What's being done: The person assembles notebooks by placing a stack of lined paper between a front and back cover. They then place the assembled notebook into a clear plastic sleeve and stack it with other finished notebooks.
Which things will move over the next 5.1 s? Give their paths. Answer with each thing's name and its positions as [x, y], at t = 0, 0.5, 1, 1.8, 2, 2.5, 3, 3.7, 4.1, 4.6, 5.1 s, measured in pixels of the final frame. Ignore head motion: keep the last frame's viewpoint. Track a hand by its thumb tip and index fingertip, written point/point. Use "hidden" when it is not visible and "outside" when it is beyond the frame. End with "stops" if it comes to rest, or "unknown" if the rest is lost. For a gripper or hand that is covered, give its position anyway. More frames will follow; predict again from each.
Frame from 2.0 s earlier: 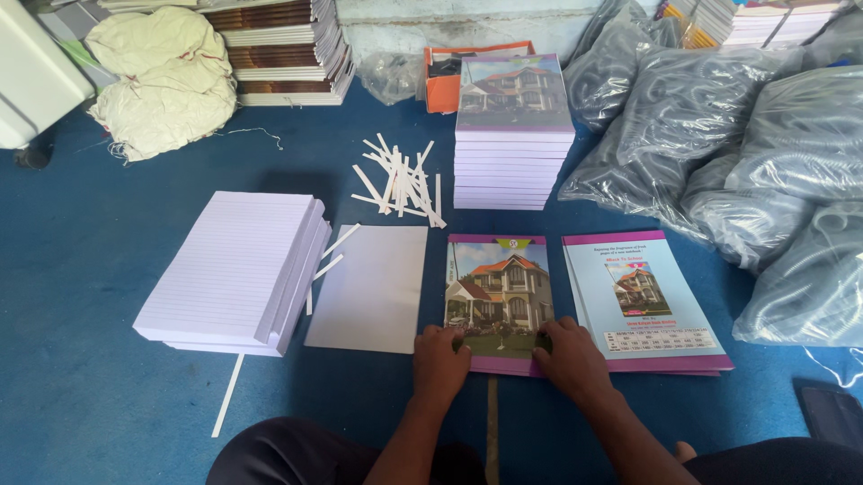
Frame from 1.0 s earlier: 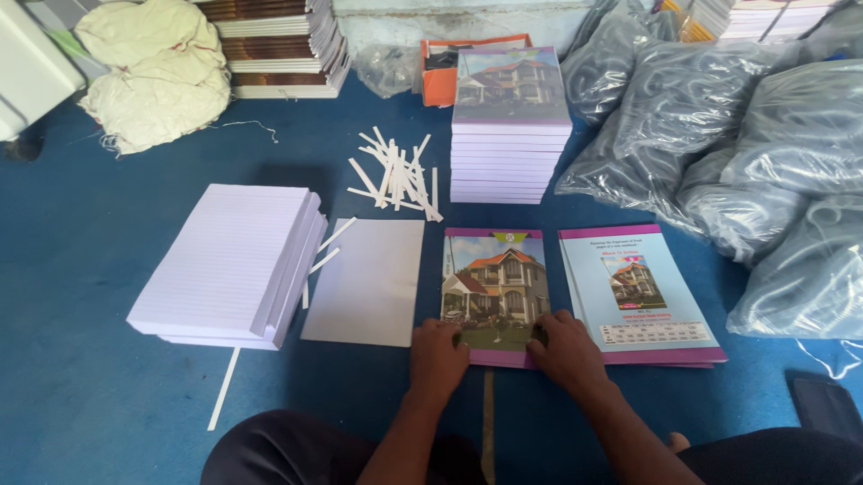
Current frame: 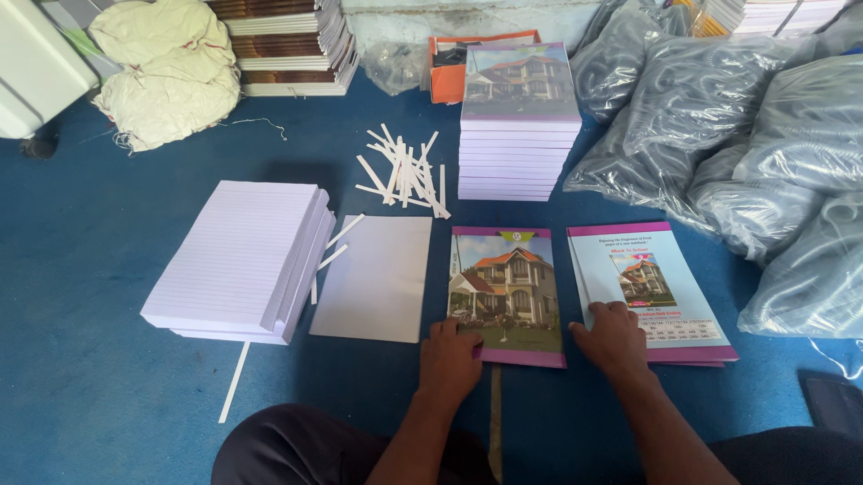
left hand: [475, 362]/[480, 340] [475, 363]/[480, 341] [472, 354]/[473, 337] [337, 273]/[335, 266] [299, 266]/[293, 256] [285, 274]/[267, 262] [284, 254]/[268, 266] [281, 280]/[262, 257] [282, 276]/[263, 258] [276, 273]/[262, 261] [273, 271]/[258, 260]
right hand: [572, 328]/[593, 310] [549, 324]/[561, 305] [523, 339]/[533, 332] [522, 337]/[532, 329] [521, 336]/[533, 324] [521, 337]/[532, 327] [521, 338]/[533, 325] [521, 339]/[533, 325] [521, 338]/[533, 325] [493, 310]/[504, 294] [336, 258]/[340, 254]

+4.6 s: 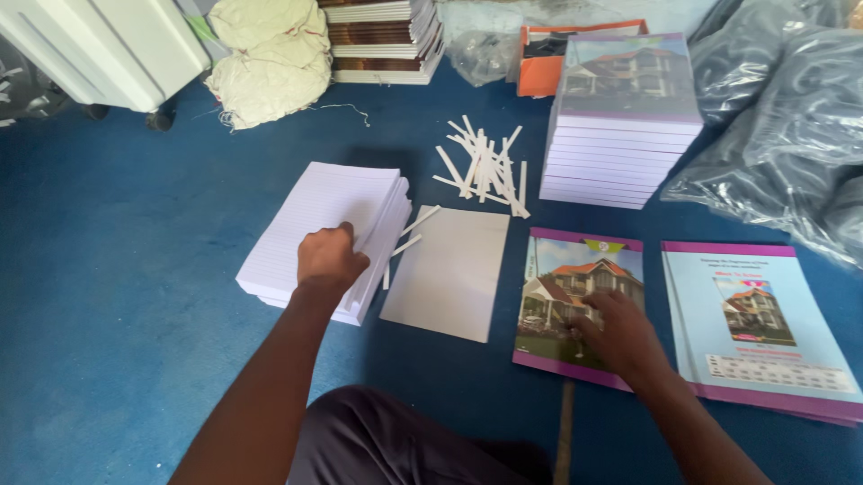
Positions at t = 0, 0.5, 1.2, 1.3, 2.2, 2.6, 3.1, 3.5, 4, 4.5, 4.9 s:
bundle of lined paper: [322, 228] [317, 226] [311, 226] [311, 225] [314, 223] [323, 206] [376, 195] [476, 214] [564, 281] [565, 302] [561, 309]
left hand: [358, 256]/[346, 243] [356, 254]/[343, 242] [353, 256]/[338, 232] [353, 256]/[337, 227] [350, 243]/[329, 227] [294, 229]/[276, 214] [333, 201]/[304, 204] [423, 219]/[422, 229] [521, 293]/[508, 292] [529, 315]/[512, 306] [529, 324]/[512, 301]
right hand: [573, 319]/[586, 303] [417, 247]/[419, 244] [362, 211]/[369, 224] [359, 208]/[367, 221] [352, 228]/[358, 219] [350, 216]/[357, 201] [412, 200]/[414, 185] [528, 229]/[525, 206] [616, 300]/[618, 278] [612, 319]/[613, 300] [609, 325]/[616, 309]

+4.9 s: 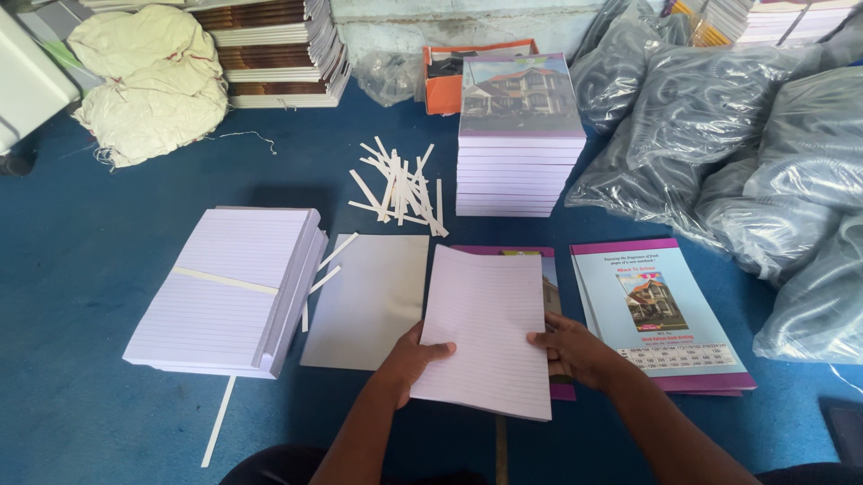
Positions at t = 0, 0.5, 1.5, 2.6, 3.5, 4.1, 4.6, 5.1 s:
bundle of lined paper: [484, 329] [473, 294] [472, 289] [499, 295] [503, 323] stops
front cover with house photo: [549, 296] [545, 311] [550, 299] [620, 253] [628, 255] [544, 296] [524, 309] [511, 318]
left hand: [454, 349]/[438, 325] [444, 326]/[427, 303] [445, 322]/[427, 298] [472, 327]/[454, 305] [479, 347]/[459, 325] [477, 345]/[459, 326] [440, 314]/[460, 325] [441, 319]/[457, 331]
right hand: [530, 337]/[535, 319] [549, 312]/[561, 318] [558, 328]/[566, 335] [668, 284]/[675, 286] [674, 295]/[675, 305] [592, 324]/[591, 334] [569, 334]/[570, 343] [547, 348]/[553, 360]

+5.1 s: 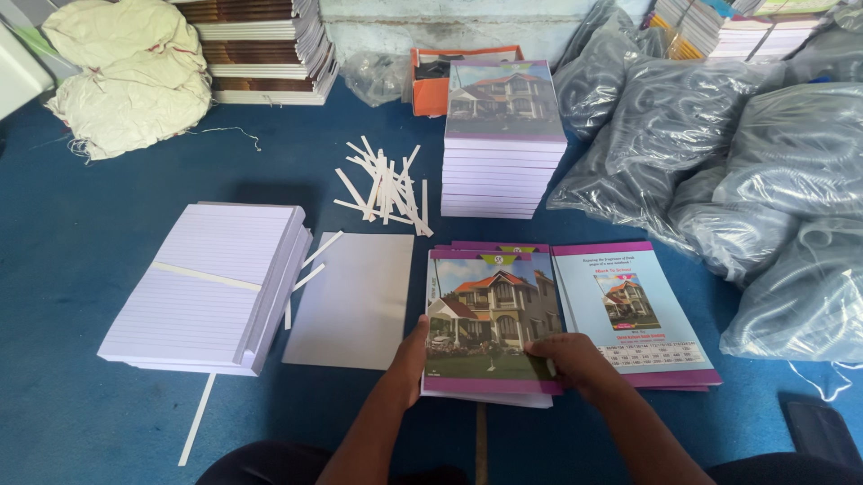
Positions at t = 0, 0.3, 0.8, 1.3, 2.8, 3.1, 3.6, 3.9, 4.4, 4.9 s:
light blue back cover with white reverse: [630, 310] [630, 310] [630, 310] [630, 310] [630, 310] [636, 308] [645, 305] [633, 284] [588, 268] [573, 277]
left hand: [424, 319]/[439, 330] [424, 319]/[436, 331] [424, 318]/[433, 329] [459, 334]/[450, 322] [456, 337]/[446, 320] [456, 338]/[448, 322] [456, 338]/[449, 322] [458, 338]/[449, 321] [458, 339]/[450, 321] [455, 334]/[444, 314]
right hand: [527, 347]/[533, 359] [526, 350]/[533, 364] [524, 350]/[535, 364] [522, 352]/[551, 375] [569, 331]/[603, 305] [575, 336]/[600, 315] [611, 318]/[617, 318] [637, 287]/[639, 291] [631, 256]/[634, 246] [623, 275]/[622, 264]

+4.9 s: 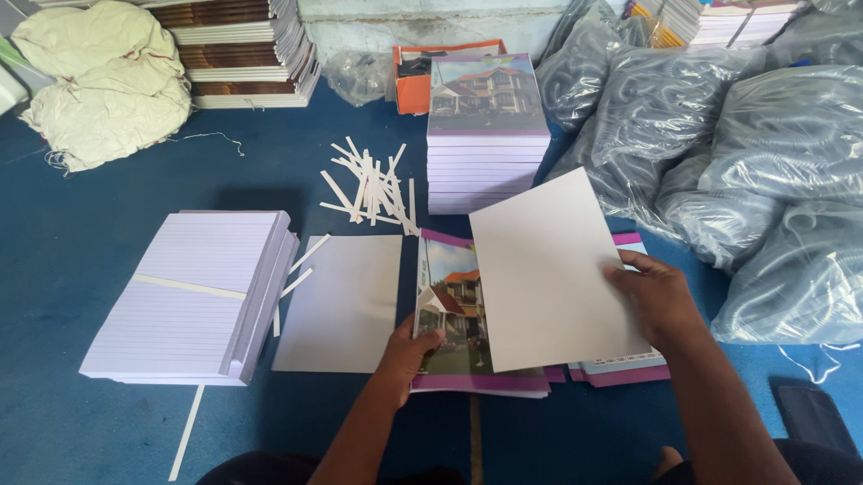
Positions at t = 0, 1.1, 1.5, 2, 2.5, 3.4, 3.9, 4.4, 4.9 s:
bundle of lined paper: [476, 317] [423, 270] [461, 291] [487, 307] [495, 312] [500, 307] [498, 314] stops
front cover with house photo: [465, 313] [423, 267] [461, 288] [487, 304] [495, 309] [500, 305] [498, 313] stops
light blue back cover with white reverse: [558, 273] [513, 301] [511, 315] [501, 316] [498, 314] [502, 310] hidden hidden hidden
left hand: [443, 335]/[433, 315] [396, 302]/[392, 285] [430, 316]/[423, 298] [456, 325]/[444, 309] [462, 330]/[448, 313] [466, 326]/[450, 309] [466, 328]/[458, 313] [419, 326]/[417, 329] [401, 342]/[372, 326]
right hand: [608, 270]/[606, 259] [560, 303]/[555, 294] [550, 312]/[540, 306] [551, 316]/[537, 309] [553, 301]/[534, 313] [529, 313]/[533, 323] [525, 321]/[534, 319] stops

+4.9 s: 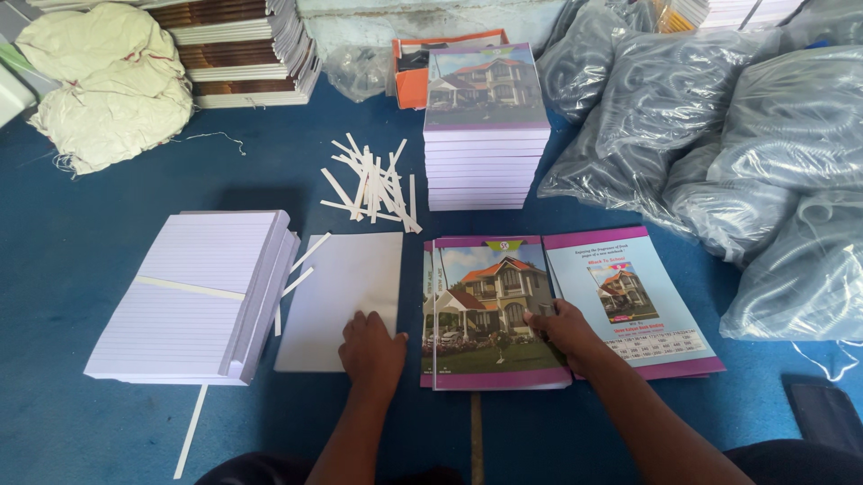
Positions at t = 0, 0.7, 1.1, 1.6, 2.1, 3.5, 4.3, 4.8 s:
clear plastic sheet: [341, 300] [344, 300] [346, 299] [350, 300] [440, 307] [476, 309] [505, 306] [507, 306]
left hand: [404, 337]/[375, 322] [375, 319]/[374, 329] [367, 319]/[364, 322] [378, 310]/[368, 303] [466, 327]/[452, 324] [425, 340]/[393, 309] [457, 343]/[431, 310] [459, 342]/[431, 307]

